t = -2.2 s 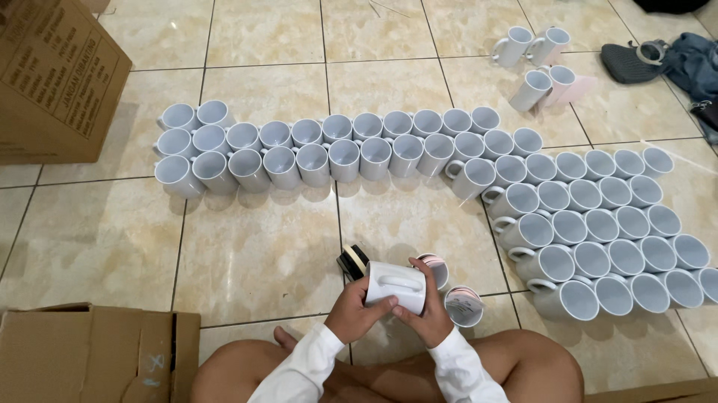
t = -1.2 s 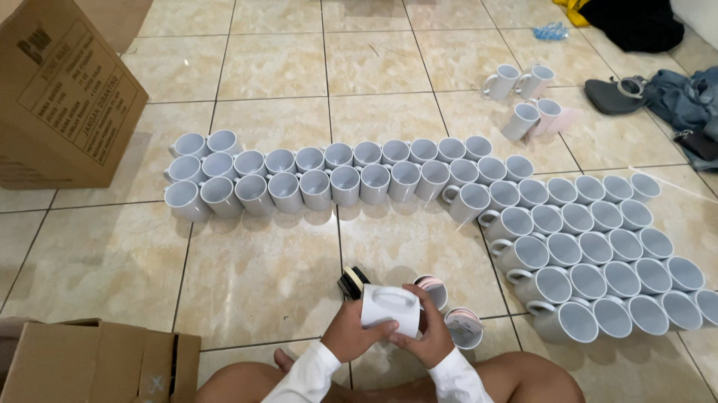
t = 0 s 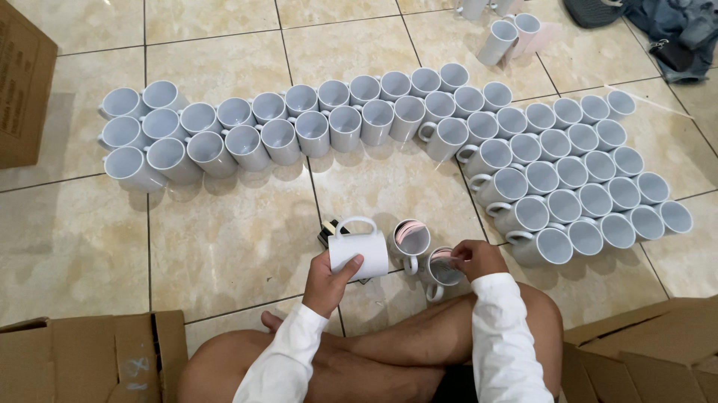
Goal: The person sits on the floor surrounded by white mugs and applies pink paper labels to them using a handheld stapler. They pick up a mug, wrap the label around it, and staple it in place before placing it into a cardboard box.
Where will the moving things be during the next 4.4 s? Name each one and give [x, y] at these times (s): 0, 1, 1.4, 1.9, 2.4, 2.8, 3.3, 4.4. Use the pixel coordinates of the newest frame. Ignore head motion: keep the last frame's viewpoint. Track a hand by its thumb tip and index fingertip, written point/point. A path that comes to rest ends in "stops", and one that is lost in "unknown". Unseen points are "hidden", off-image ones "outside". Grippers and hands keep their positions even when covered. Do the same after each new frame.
pink paper label: hidden [408, 232] [375, 246] [362, 249] [368, 254] [373, 252] [375, 257] [372, 262]
left hand: [363, 257]/[361, 258] [370, 260]/[365, 265] [347, 240]/[361, 242] [345, 243]/[351, 243] [354, 254]/[354, 249] [370, 276]/[337, 223] [370, 286]/[347, 227] [364, 290]/[351, 246]
right hand: [453, 263]/[454, 256] [423, 230]/[422, 225] [370, 267]/[366, 261] [366, 262]/[371, 237] [373, 272]/[375, 240] [376, 278]/[386, 240] [388, 270]/[389, 246] [388, 278]/[388, 251]

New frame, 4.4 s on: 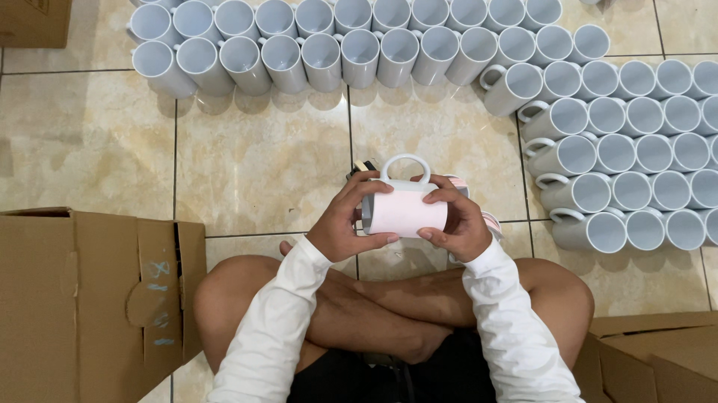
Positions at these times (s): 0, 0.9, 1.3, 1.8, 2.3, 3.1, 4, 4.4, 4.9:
white ceramic mug: [404, 209] [405, 211] [383, 192] [382, 197] [372, 190] [371, 198] [397, 211] [399, 218] [392, 204]
pink paper label: [408, 213] [410, 214] [385, 195] [385, 202] [373, 195] [375, 202] [407, 217] [407, 223] [400, 207]
left hand: [395, 241]/[390, 191] [394, 242]/[390, 190] [377, 227]/[359, 175] [374, 234]/[357, 181] [365, 227]/[345, 176] [365, 234]/[347, 182] [393, 241]/[397, 205] [395, 246]/[403, 214] [389, 234]/[380, 186]
right hand: [420, 233]/[426, 204] [420, 235]/[428, 204] [427, 196]/[425, 182] [394, 211]/[401, 209] [399, 220]/[403, 219] [408, 232]/[408, 231] [414, 202]/[415, 199] [413, 195]/[430, 188] [437, 241]/[438, 162]

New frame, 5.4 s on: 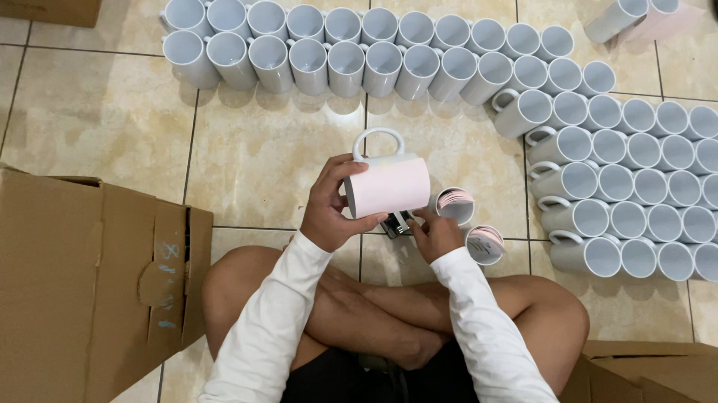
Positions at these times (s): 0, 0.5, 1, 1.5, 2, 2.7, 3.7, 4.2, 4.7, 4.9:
white ceramic mug: [387, 185] [389, 187] [387, 188] [382, 178] [397, 180] [405, 188] [402, 189] [416, 190] [406, 196] [400, 193]
pink paper label: [390, 188] [392, 191] [389, 191] [384, 179] [402, 182] [411, 189] [403, 190] [416, 188] [403, 177] [399, 171]
left hand: [383, 218]/[363, 169] [383, 221]/[364, 171] [380, 221]/[361, 171] [377, 211]/[352, 163] [399, 210]/[373, 166] [406, 220]/[383, 174] [395, 218]/[370, 162] [402, 213]/[379, 192] [405, 224]/[403, 207] [395, 207]/[397, 192]
right hand: [412, 223]/[414, 215] [403, 218]/[405, 216] [408, 234]/[424, 224] [415, 225]/[416, 215] [433, 215]/[438, 211] [419, 209]/[449, 195] [413, 220]/[430, 186] [419, 217]/[430, 203] [432, 210]/[434, 212] [416, 219]/[436, 208]

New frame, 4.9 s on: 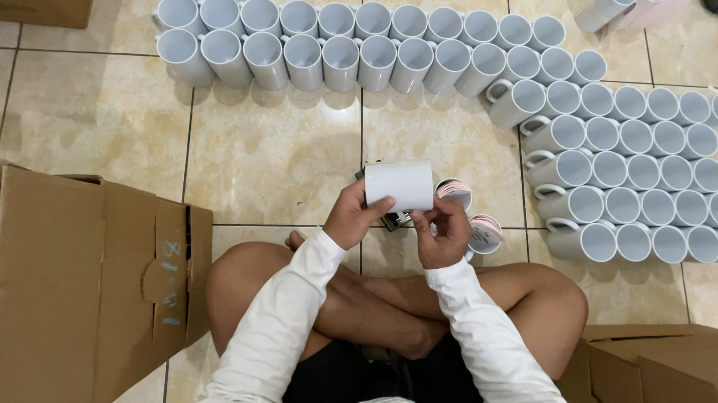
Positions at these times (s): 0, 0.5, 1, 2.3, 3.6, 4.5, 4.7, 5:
white ceramic mug: [398, 186] [401, 187] [405, 190] [395, 201] [408, 208] [414, 212] stops
pink paper label: hidden hidden hidden [503, 179] [410, 209] [421, 213] stops
left hand: [394, 199]/[395, 185] [387, 184]/[393, 175] [398, 198]/[403, 185] [390, 189]/[396, 187] [396, 198]/[409, 206] [404, 226]/[374, 202] [409, 239]/[378, 191] [409, 240]/[400, 180]
right hand: [415, 211]/[434, 199] [417, 210]/[432, 195] [428, 205]/[442, 187] [515, 183]/[521, 176] [417, 228]/[424, 198] [429, 233]/[438, 202] stops

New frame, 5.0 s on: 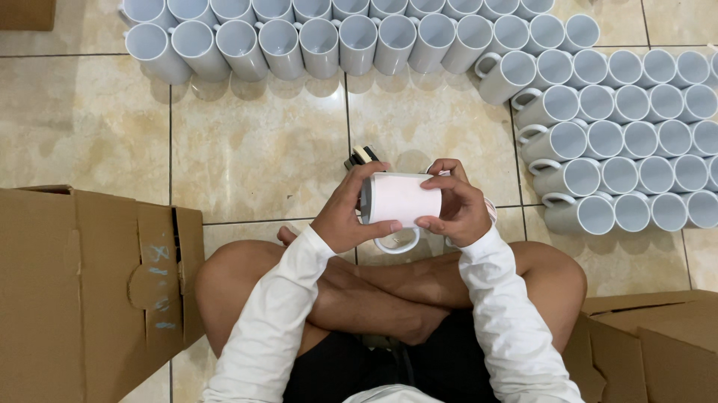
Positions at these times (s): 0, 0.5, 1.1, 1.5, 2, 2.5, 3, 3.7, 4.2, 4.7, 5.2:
white ceramic mug: [401, 200] [401, 200] [402, 200] [388, 186] [340, 155] [340, 156] [342, 159] [365, 175] [395, 195] stops
pink paper label: [406, 201] [405, 202] [407, 202] [390, 186] [342, 153] [342, 155] [346, 161] [377, 179] [406, 205] stops
left hand: [398, 226]/[385, 165] [396, 229]/[388, 175] [397, 232]/[388, 176] [387, 216]/[369, 162] [347, 183]/[311, 139] [347, 184]/[312, 139] [347, 192]/[315, 146] [374, 205]/[360, 160] [394, 221]/[401, 188] [401, 227]/[410, 198] [397, 227]/[402, 190]
right hand: [418, 223]/[425, 189] [418, 222]/[423, 187] [420, 221]/[424, 188] [450, 196]/[439, 159] [386, 202]/[392, 199] [397, 203]/[399, 202] [401, 213]/[413, 204] [427, 186]/[428, 178] [415, 192]/[413, 192] [415, 192]/[434, 160] [411, 197]/[436, 164]

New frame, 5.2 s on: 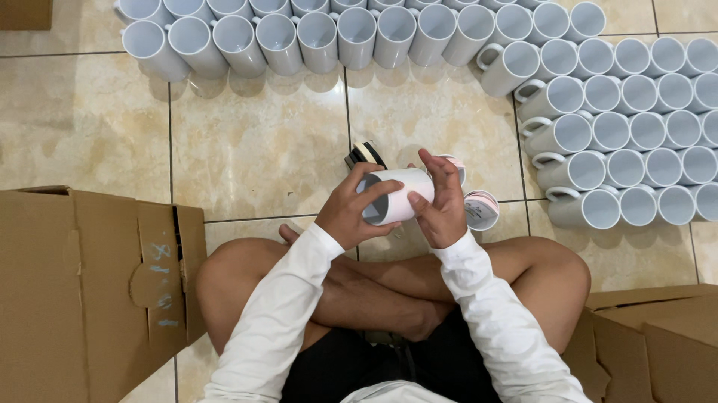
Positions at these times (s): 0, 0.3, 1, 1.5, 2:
white ceramic mug: [396, 196] [383, 179] [360, 167] [352, 159] [342, 152]
pink paper label: [408, 204] [395, 182] [371, 169] [358, 159] [346, 152]
left hand: [396, 223]/[400, 186] [389, 208]/[380, 164] [371, 193]/[353, 147] [362, 188]/[334, 141] [351, 180]/[315, 136]
right hand: [410, 193]/[435, 159] [438, 175]/[446, 150] [397, 195]/[397, 193] [401, 208]/[418, 196] [403, 210]/[403, 198]

